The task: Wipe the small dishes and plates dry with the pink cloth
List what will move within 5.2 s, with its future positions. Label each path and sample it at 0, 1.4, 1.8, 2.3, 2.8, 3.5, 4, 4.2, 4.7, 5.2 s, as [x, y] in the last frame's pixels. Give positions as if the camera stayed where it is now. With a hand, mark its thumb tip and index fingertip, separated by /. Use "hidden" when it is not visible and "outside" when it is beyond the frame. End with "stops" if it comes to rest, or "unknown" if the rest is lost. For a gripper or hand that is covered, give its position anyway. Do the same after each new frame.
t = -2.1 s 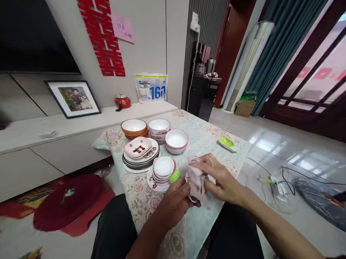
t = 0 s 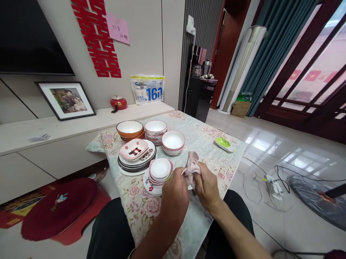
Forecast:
pink cloth: [192, 167] [190, 179] [194, 171] [204, 170] [190, 191] [189, 190] [189, 185] [192, 192] [190, 189] [195, 188]
small white dish: [187, 175] [183, 181] [185, 173] [184, 179] [189, 184] [187, 183] [187, 184] [187, 181] [190, 199] [187, 187]
left hand: [181, 177]/[187, 175] [180, 185]/[184, 184] [182, 179]/[186, 177] [185, 178]/[180, 168] [187, 178]/[190, 171] [184, 177]/[189, 171] [184, 179]/[187, 170] [184, 179]/[189, 172] [196, 199]/[198, 185] [186, 184]/[187, 188]
right hand: [194, 170]/[190, 169] [192, 180]/[188, 180] [196, 172]/[191, 174] [209, 175]/[204, 167] [191, 189]/[184, 191] [191, 196]/[183, 198] [192, 190]/[186, 189] [191, 189]/[185, 191] [193, 185]/[188, 186] [191, 181]/[191, 184]

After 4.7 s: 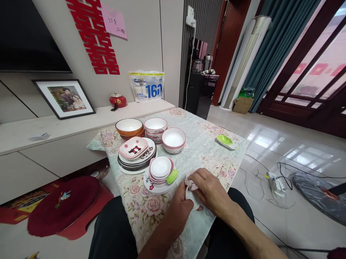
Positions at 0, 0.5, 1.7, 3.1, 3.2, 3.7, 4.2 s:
pink cloth: [191, 188] [196, 186] [192, 182] [192, 183] [197, 175] [195, 187] [200, 179]
small white dish: [191, 198] [188, 185] [188, 180] hidden [185, 187] [193, 196] [188, 184]
left hand: [197, 198]/[199, 183] [187, 183]/[188, 186] [184, 182]/[188, 177] unknown
right hand: [194, 184]/[188, 184] [192, 180]/[191, 182] [190, 178]/[189, 180] [198, 187]/[191, 190] [204, 180]/[196, 179] [197, 185]/[186, 181] [194, 180]/[192, 172]

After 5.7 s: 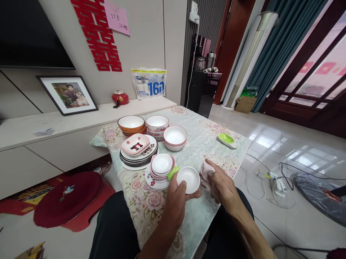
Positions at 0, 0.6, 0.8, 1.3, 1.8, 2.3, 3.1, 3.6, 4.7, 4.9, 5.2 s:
pink cloth: hidden [189, 178] [194, 180] [194, 184] [203, 178] [202, 162] [206, 170] [205, 171] [198, 172] [201, 174] [205, 175]
small white dish: [188, 180] [188, 179] [190, 183] [190, 184] [193, 180] [194, 165] [196, 167] [196, 162] [192, 167] [194, 167] [196, 165]
left hand: [188, 180]/[183, 170] [193, 182]/[192, 167] [187, 173]/[192, 166] [185, 173]/[189, 167] [196, 173]/[194, 176] [198, 163]/[195, 163] [192, 160]/[196, 162] [197, 168]/[197, 168] [196, 170]/[196, 169] [196, 170]/[196, 167] [197, 170]/[194, 170]

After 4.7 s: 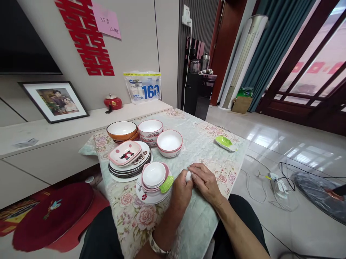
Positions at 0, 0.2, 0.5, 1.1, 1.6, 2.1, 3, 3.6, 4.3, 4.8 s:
pink cloth: [195, 181] [198, 184] [203, 184] [199, 183] [199, 183] [205, 183] [201, 178] [198, 177] [201, 186] [203, 181]
small white dish: [189, 176] [191, 175] [193, 172] [193, 175] [194, 174] [196, 175] [192, 173] [191, 171] [196, 172] [189, 171]
left hand: [192, 179]/[193, 177] [193, 178]/[193, 175] [194, 178]/[191, 179] [195, 180]/[193, 182] [194, 182]/[191, 184] [197, 182]/[194, 182] [196, 177]/[195, 174] [190, 177]/[193, 176] [193, 180]/[194, 168] [185, 176]/[187, 166]
right hand: [195, 173]/[188, 167] [196, 169]/[191, 167] [201, 164]/[195, 164] [198, 167]/[193, 169] [199, 169]/[193, 165] [202, 162]/[201, 171] [200, 164]/[200, 164] [198, 166]/[196, 167] [200, 168]/[196, 167] [196, 165]/[194, 166]

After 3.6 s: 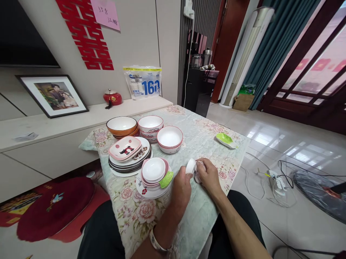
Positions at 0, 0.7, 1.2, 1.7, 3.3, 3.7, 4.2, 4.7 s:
pink cloth: [197, 173] [201, 182] [203, 177] stops
small white dish: [191, 167] [196, 168] [189, 167] [194, 158] [221, 142] stops
small white dish: [154, 169] [154, 169] [154, 169] [154, 169] [154, 169] [154, 169] [152, 169] [170, 156]
left hand: [190, 174]/[193, 172] [192, 176]/[194, 164] [185, 172]/[187, 162] [197, 180]/[191, 159] [195, 181]/[197, 168] [197, 184]/[198, 168] unknown
right hand: [198, 162]/[195, 163] [199, 164]/[196, 164] [196, 161]/[194, 162] [200, 153]/[200, 159] [227, 143]/[226, 145] [221, 140]/[222, 144] [159, 160]/[168, 163] [174, 151]/[184, 155]

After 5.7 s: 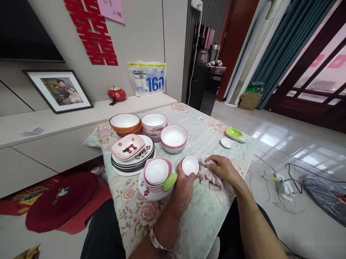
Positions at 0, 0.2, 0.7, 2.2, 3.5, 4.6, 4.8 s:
pink cloth: [210, 175] [206, 171] [196, 174] [196, 172] [196, 164] [198, 171] [197, 170]
left hand: [196, 172]/[186, 158] [196, 174]/[189, 159] [192, 176]/[195, 166] [194, 177]/[195, 170] [192, 166]/[191, 159] [194, 167]/[189, 160] [195, 168]/[190, 160]
right hand: [209, 166]/[205, 163] [204, 163]/[200, 160] [198, 169]/[192, 166] [201, 169]/[190, 166] [195, 163]/[193, 160] [197, 172]/[190, 168] [203, 175]/[193, 177]

